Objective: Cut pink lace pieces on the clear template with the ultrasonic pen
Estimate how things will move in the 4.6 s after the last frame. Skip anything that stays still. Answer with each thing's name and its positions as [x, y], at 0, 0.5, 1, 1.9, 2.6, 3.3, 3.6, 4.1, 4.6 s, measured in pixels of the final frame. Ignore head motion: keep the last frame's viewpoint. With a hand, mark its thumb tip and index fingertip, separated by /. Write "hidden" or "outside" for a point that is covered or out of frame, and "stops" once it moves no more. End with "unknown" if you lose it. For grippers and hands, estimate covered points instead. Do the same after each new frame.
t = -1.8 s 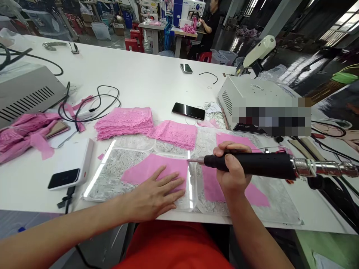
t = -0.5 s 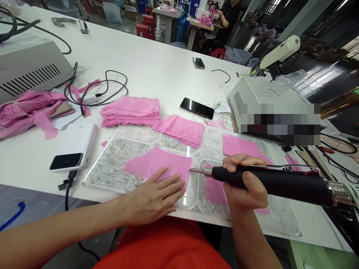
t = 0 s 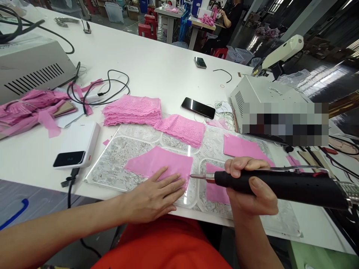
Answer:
black ultrasonic pen: [278, 187] [272, 189] [249, 167] [225, 154] [215, 153] [192, 146] [187, 146] [185, 147] [175, 149]
left hand: [177, 208]/[186, 191] [177, 209]/[187, 191] [153, 178]/[161, 164] [143, 180]/[150, 165] [140, 185]/[145, 168] [131, 190]/[140, 174] [132, 192]/[138, 174] [129, 192]/[137, 174] [123, 194]/[131, 177]
right hand: [249, 179]/[248, 170] [244, 182]/[241, 175] [221, 154]/[224, 149] [202, 147]/[205, 143] [195, 146]/[198, 143] [173, 140]/[176, 135] [169, 142]/[172, 137] [166, 142]/[170, 139] [157, 146]/[161, 142]

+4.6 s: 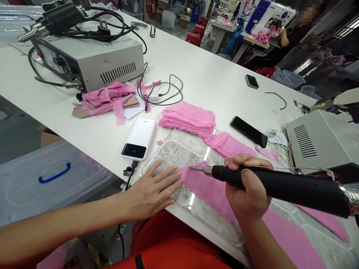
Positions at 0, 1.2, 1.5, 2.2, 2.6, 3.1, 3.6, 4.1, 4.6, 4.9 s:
black ultrasonic pen: [278, 185] [309, 188] outside outside outside outside outside outside outside outside
left hand: [173, 198]/[183, 184] [173, 191]/[194, 185] [224, 221]/[240, 216] [271, 232]/[276, 224] [270, 230]/[275, 222] [268, 233]/[274, 223] [267, 235]/[271, 222] [269, 236]/[272, 223] [269, 230]/[276, 219] [263, 227]/[273, 215]
right hand: [242, 170]/[248, 168] [272, 172]/[270, 164] outside outside outside outside outside outside outside outside

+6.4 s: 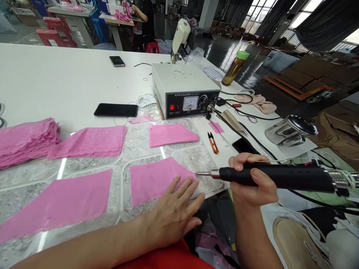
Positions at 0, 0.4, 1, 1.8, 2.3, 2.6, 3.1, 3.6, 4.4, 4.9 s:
black ultrasonic pen: [278, 176] [275, 175] [270, 173] [253, 165] [240, 160] [239, 159] [214, 155] [209, 155] [194, 156] [171, 165]
left hand: [202, 222]/[204, 196] [203, 221]/[205, 196] [203, 223]/[205, 198] [203, 223]/[206, 197] [202, 224]/[206, 198] [204, 225]/[205, 198] [145, 198]/[151, 181] [134, 194]/[137, 179] [132, 202]/[134, 185] [130, 221]/[134, 200]
right hand: [254, 172]/[251, 163] [250, 172]/[247, 162] [246, 169]/[244, 162] [230, 163]/[229, 157] [217, 157]/[218, 151] [218, 158]/[218, 151] [191, 153]/[193, 147] [189, 154]/[190, 148] [175, 155]/[177, 149] [155, 166]/[153, 158]

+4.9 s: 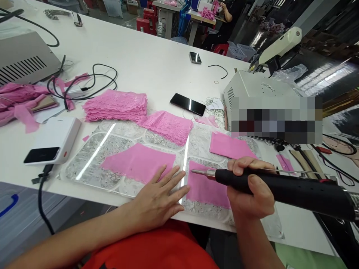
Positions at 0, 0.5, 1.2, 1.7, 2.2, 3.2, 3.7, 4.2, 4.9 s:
black ultrasonic pen: [285, 191] [280, 189] [281, 195] [281, 196] [283, 199] hidden hidden [264, 208] [264, 208]
pink fabric and lace panel: [212, 188] [212, 188] [212, 188] [212, 188] [212, 188] [217, 185] [211, 175] [173, 165] [148, 169]
left hand: [181, 205]/[189, 189] [181, 205]/[189, 189] [181, 207]/[189, 191] [181, 207]/[189, 191] [181, 208]/[189, 191] [234, 222]/[229, 218] [240, 203]/[242, 203] [155, 146]/[151, 150] [111, 168]/[112, 169]
right hand: [248, 177]/[251, 169] [245, 177]/[248, 170] [254, 189]/[251, 179] stops

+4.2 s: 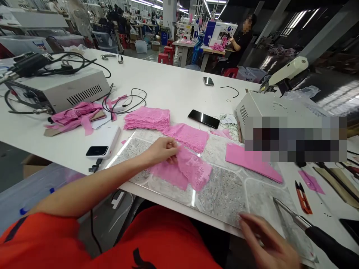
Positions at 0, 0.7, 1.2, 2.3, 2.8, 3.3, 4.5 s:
pink fabric and lace panel: [194, 168] [172, 169] [169, 168] [149, 115] stops
sheer pink lace piece: hidden hidden hidden hidden [185, 133] [184, 133] [164, 161]
left hand: [180, 149]/[178, 151] [144, 164]/[145, 165] [139, 170]/[143, 168] [134, 117]/[136, 118] [178, 131]/[175, 130] [164, 136]/[164, 139] [166, 134]/[164, 137]
right hand: [241, 224]/[241, 218] [188, 186]/[184, 184] [185, 186]/[179, 186] [174, 121]/[172, 120] [190, 139]/[190, 138] [196, 146]/[190, 144] [180, 140]/[178, 141]

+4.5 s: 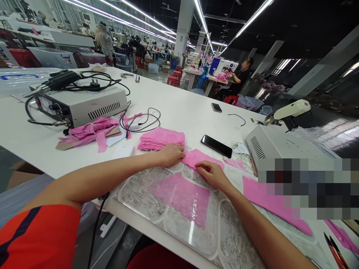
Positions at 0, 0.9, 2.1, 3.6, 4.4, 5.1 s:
sheer pink lace piece: [201, 158] [197, 158] [197, 163] [251, 227] [247, 230] [247, 230]
plain pink fabric piece: [272, 202] [272, 202] [272, 202] [272, 202] [278, 199] [269, 193]
left hand: [182, 159]/[178, 161] [182, 154]/[179, 159] [182, 153]/[182, 155] [226, 226]/[227, 227] [259, 194]/[256, 189] [259, 193]/[255, 187]
right hand: [198, 168]/[194, 168] [191, 162]/[190, 159] [190, 156]/[187, 155] [298, 251]/[296, 244] [315, 251]/[305, 239] [277, 204]/[272, 196]

